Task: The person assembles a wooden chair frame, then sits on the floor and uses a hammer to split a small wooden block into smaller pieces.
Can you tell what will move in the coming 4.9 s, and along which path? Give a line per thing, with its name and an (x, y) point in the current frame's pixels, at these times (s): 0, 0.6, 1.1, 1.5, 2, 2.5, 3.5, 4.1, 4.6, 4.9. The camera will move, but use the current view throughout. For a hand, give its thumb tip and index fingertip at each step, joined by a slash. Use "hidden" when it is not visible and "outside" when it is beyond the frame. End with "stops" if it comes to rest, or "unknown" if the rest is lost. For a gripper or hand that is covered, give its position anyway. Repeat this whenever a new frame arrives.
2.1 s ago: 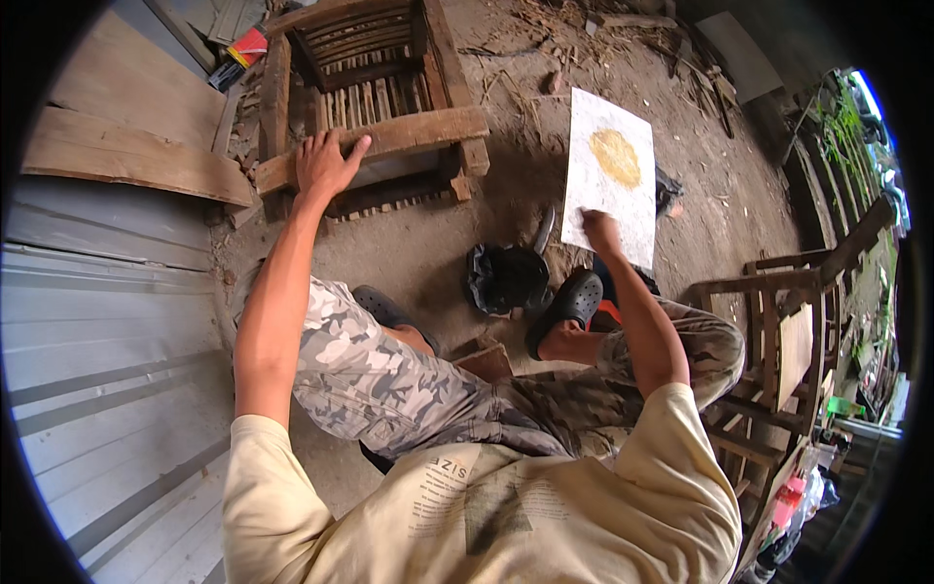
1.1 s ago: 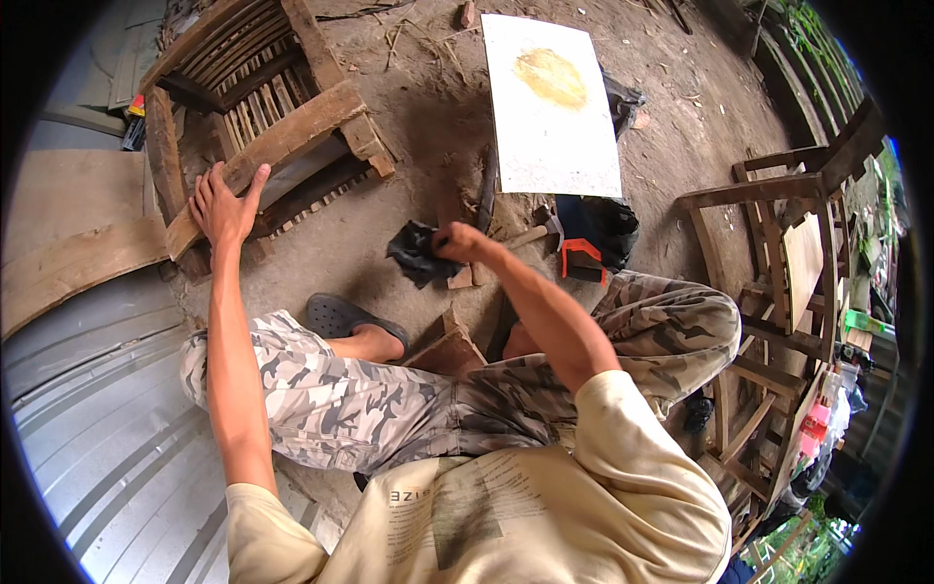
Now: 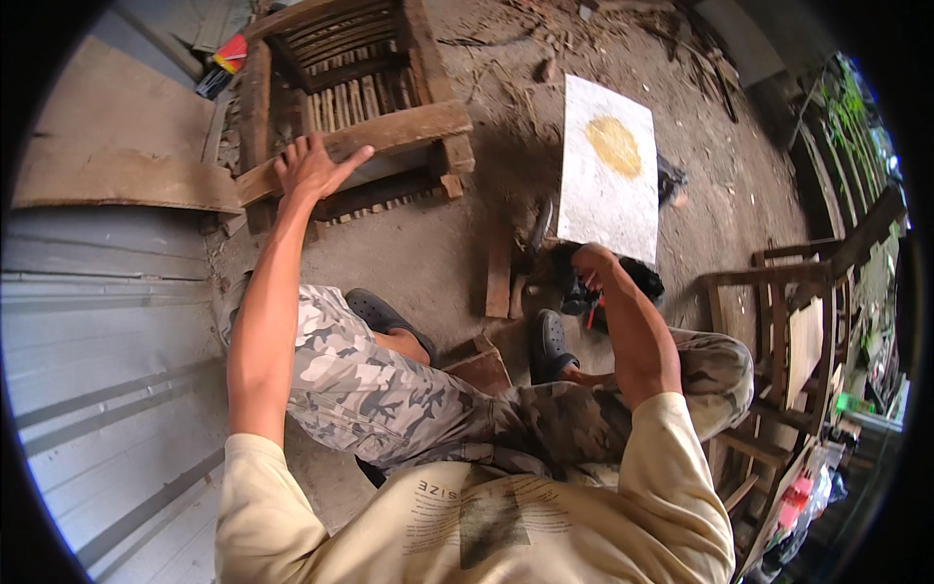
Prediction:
slatted wooden chair: (350, 109) (357, 95) (353, 102) (345, 102) (350, 96) (340, 108) (313, 92) (329, 40) outside outside
left hand: (371, 155)/(313, 135) (287, 113)/(249, 128) (291, 167)/(257, 175) (281, 178)/(250, 184) (293, 231)/(254, 241) (201, 209)/(238, 208) (190, 207)/(201, 180) (188, 159)/(212, 151) outside/(213, 17) unknown
right hand: (574, 264)/(578, 276) (442, 55)/(472, 58) (424, 49)/(433, 52) (418, 50)/(444, 62) (443, 92)/(473, 91) (468, 146)/(483, 132) (523, 69)/(497, 75) (520, 53)/(504, 69) outside outside

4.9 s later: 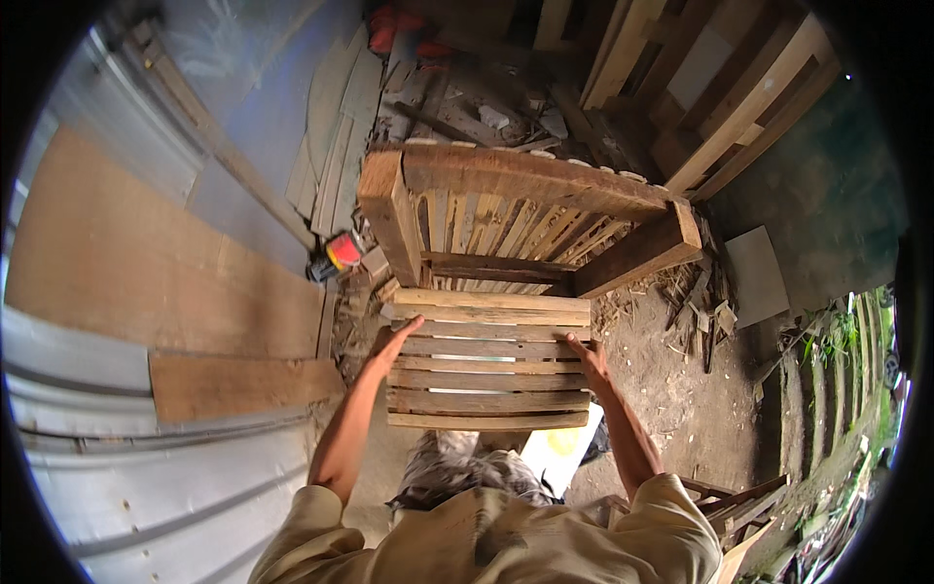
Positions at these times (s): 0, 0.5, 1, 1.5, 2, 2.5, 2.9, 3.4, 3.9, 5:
slatted wooden chair: (493, 299) (492, 203) (471, 182) (465, 186) (476, 177) (477, 176) (475, 177) (470, 177) (472, 165) (439, 186)
left hand: (420, 315)/(412, 314) (424, 192)/(409, 206) (436, 161)/(426, 174) (440, 169)/(416, 164) (476, 176)/(460, 158) (477, 174)/(461, 156) (482, 185)/(466, 162) (484, 201)/(467, 173) (481, 195)/(466, 165) (564, 187)/(555, 175)
right hand: (569, 332)/(574, 339) (545, 194)/(550, 208) (523, 161)/(526, 174) (522, 174)/(538, 182) (509, 178)/(517, 163) (509, 176)/(517, 161) (505, 176)/(516, 163) (496, 184)/(514, 166) (497, 185)/(515, 172) (568, 267)/(571, 264)

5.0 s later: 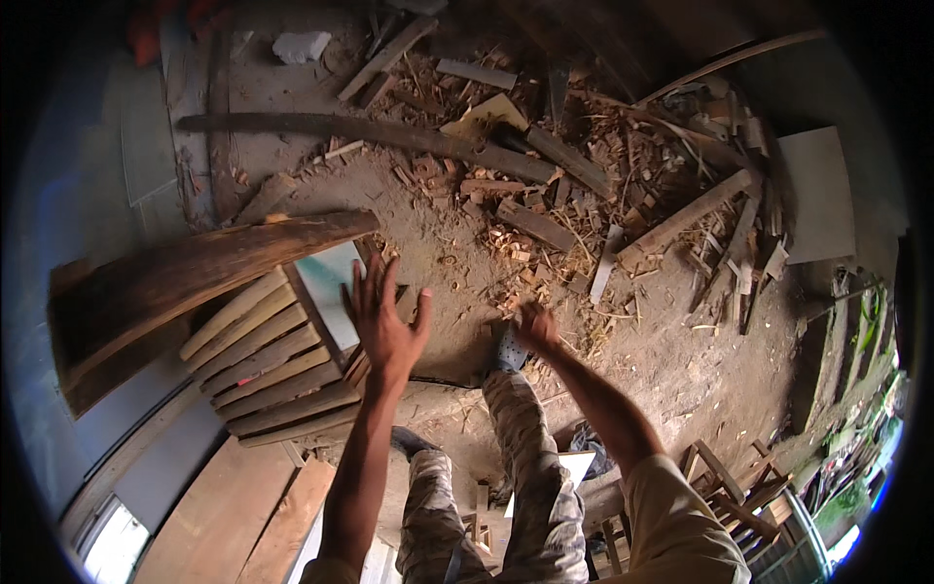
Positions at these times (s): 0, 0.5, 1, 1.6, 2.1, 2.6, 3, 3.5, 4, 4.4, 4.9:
long dark wooden beam: (372, 131) (399, 136) (374, 150) (351, 250) (384, 279) (445, 294) (509, 349) (505, 467) (533, 479) (546, 462) (530, 397)
left hand: (424, 291)/(391, 259) (519, 324)/(501, 318) (513, 337)/(499, 334) (390, 244)/(408, 248) (446, 276)/(463, 289) (510, 357)/(489, 355) (553, 410)/(529, 398) (513, 488)/(497, 472) (512, 522)/(498, 509) (521, 507)/(505, 494) (489, 474)/(462, 454)
right hand: (510, 323)/(517, 303) (522, 183)/(534, 149) (501, 227)/(507, 196) (537, 313)/(507, 334) (575, 422)/(588, 402) (566, 497)/(595, 471) (560, 531)/(584, 511) (486, 572)/(499, 559) (440, 565)/(448, 555) (439, 551)/(441, 540) (410, 517)/(409, 506)

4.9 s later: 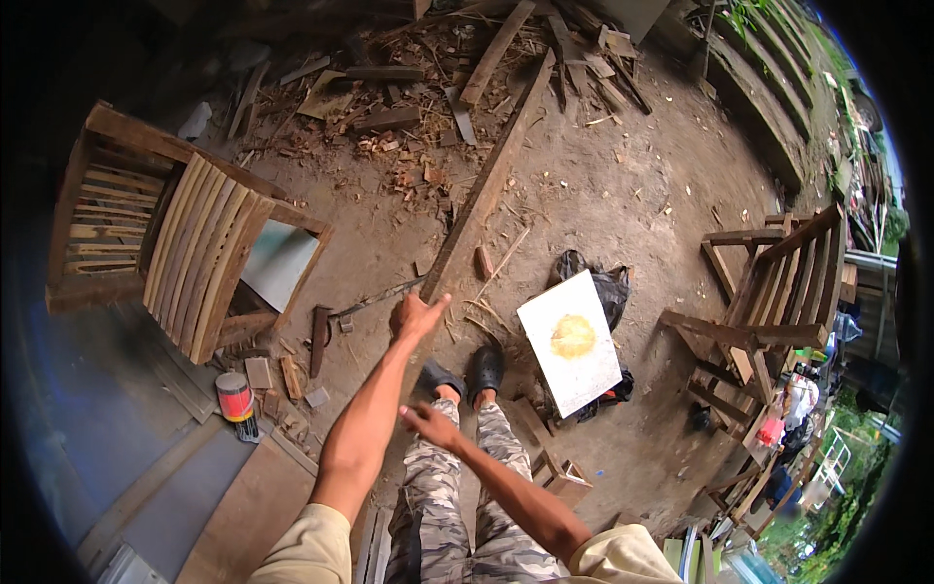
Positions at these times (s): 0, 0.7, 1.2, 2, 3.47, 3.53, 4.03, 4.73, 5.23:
long dark wooden beam: (464, 234) (421, 221) (439, 192) stops
short brown wooden block with nails: (387, 120) (387, 120) (387, 120) (387, 120) (414, 162) (419, 158) (427, 188) (403, 392) (430, 428)
split wooden block: (385, 73) (385, 73) (385, 73) (385, 73) (402, 93) (415, 88) (447, 113) (447, 335) (501, 392)
left hand: (452, 300)/(421, 305) (358, 281)/(341, 282) (373, 367)/(373, 382) (431, 266)/(431, 283) (374, 140)/(399, 140) (377, 137)/(405, 136) (386, 155)/(414, 162) (370, 371)/(400, 372) (402, 420)/(421, 413)
right hand: (404, 409)/(411, 414) (495, 361)/(505, 364) (467, 363)/(479, 367) (487, 202)/(493, 215) (422, 113)/(424, 114) (436, 106)/(433, 114) (489, 139)/(468, 161) (466, 363)/(470, 371) (504, 401)/(497, 406)

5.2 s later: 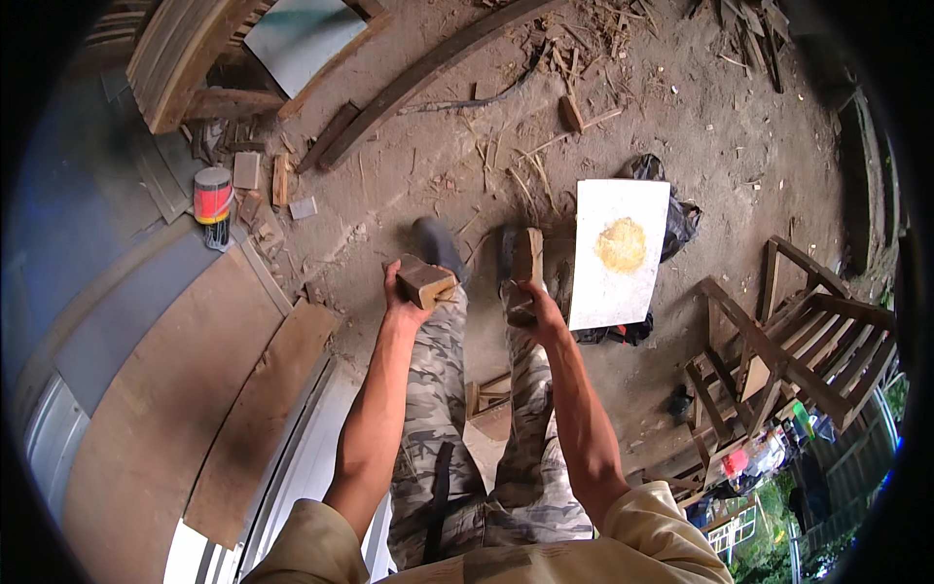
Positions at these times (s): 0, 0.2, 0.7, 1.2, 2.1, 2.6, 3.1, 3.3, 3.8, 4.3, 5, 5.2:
short brown wooden block with nails: (423, 280) (418, 305) (404, 353) (418, 351) (426, 321) (411, 315) (401, 317) (414, 303) (458, 280) (446, 266) (392, 334) (380, 371)
split wooden block: (527, 270) (534, 284) (481, 329) (462, 337) (471, 297) stops
claw hammer with wooden handle: hidden hidden hidden hidden hidden hidden (557, 279) (580, 285) (559, 314) (524, 337) (491, 297) (484, 297)
left hand: (394, 258)/(420, 258) (392, 289)/(420, 285) (380, 354)/(396, 345) (399, 351)/(412, 343) (420, 317)/(427, 311) (399, 328)/(407, 316) (389, 339)/(400, 324) (400, 329)/(410, 313) (449, 300)/(448, 288) (438, 279)/(438, 271) (378, 365)/(391, 343) (364, 402)/(380, 379)
right hand: (524, 282)/(512, 285) (535, 301)/(523, 299) (488, 345)/(492, 341) (468, 340)/(482, 343) (578, 324)/(582, 319) (571, 282)/(566, 280) (550, 281)/(551, 284) (563, 289)/(567, 291) (563, 307)/(564, 313) (539, 335)/(523, 340) (482, 312)/(486, 313) (473, 311)/(479, 311)

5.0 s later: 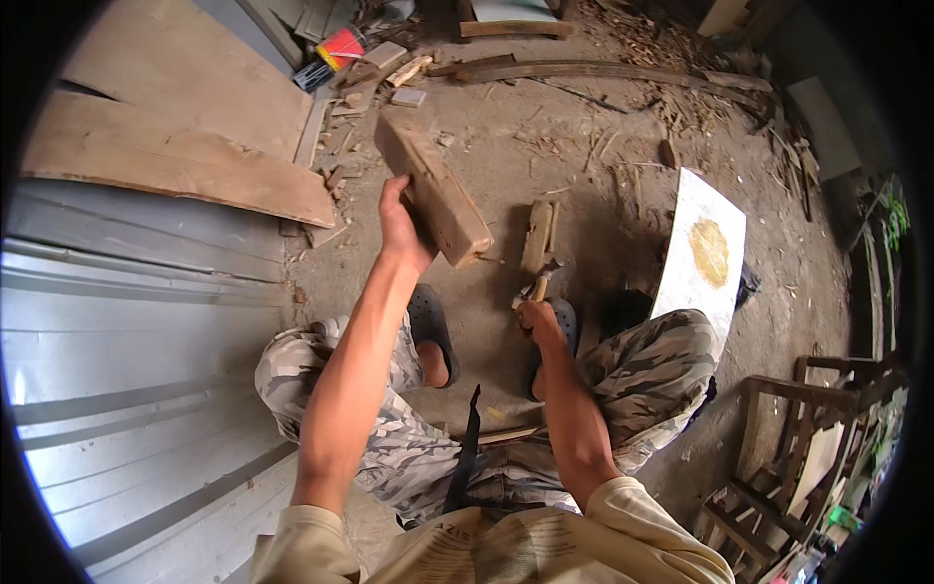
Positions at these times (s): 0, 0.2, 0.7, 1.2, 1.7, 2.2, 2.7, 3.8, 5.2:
short brown wooden block with nails: (433, 190) (376, 226) (376, 254) (386, 244) (414, 231) (432, 229) (420, 225) (465, 255) (470, 256)
claw hammer with wooden handle: (540, 285) (531, 280) (551, 289) (554, 293) (559, 286) (537, 280) (519, 294) (554, 272) (563, 212)
left hand: (409, 169)/(441, 170) (328, 219)/(391, 195) (333, 243)/(385, 207) (334, 223)/(414, 181) (353, 213)/(432, 177) (376, 201)/(446, 188) (363, 208)/(407, 191) (432, 251)/(443, 264) (448, 251)/(447, 261)
right hand: (517, 305)/(521, 309) (507, 297)/(513, 303) (533, 297)/(536, 304) (540, 313)/(544, 318) (544, 314)/(548, 315) (541, 309)/(545, 307) (523, 324)/(530, 307) (541, 297)/(553, 300) (542, 228)/(550, 228)

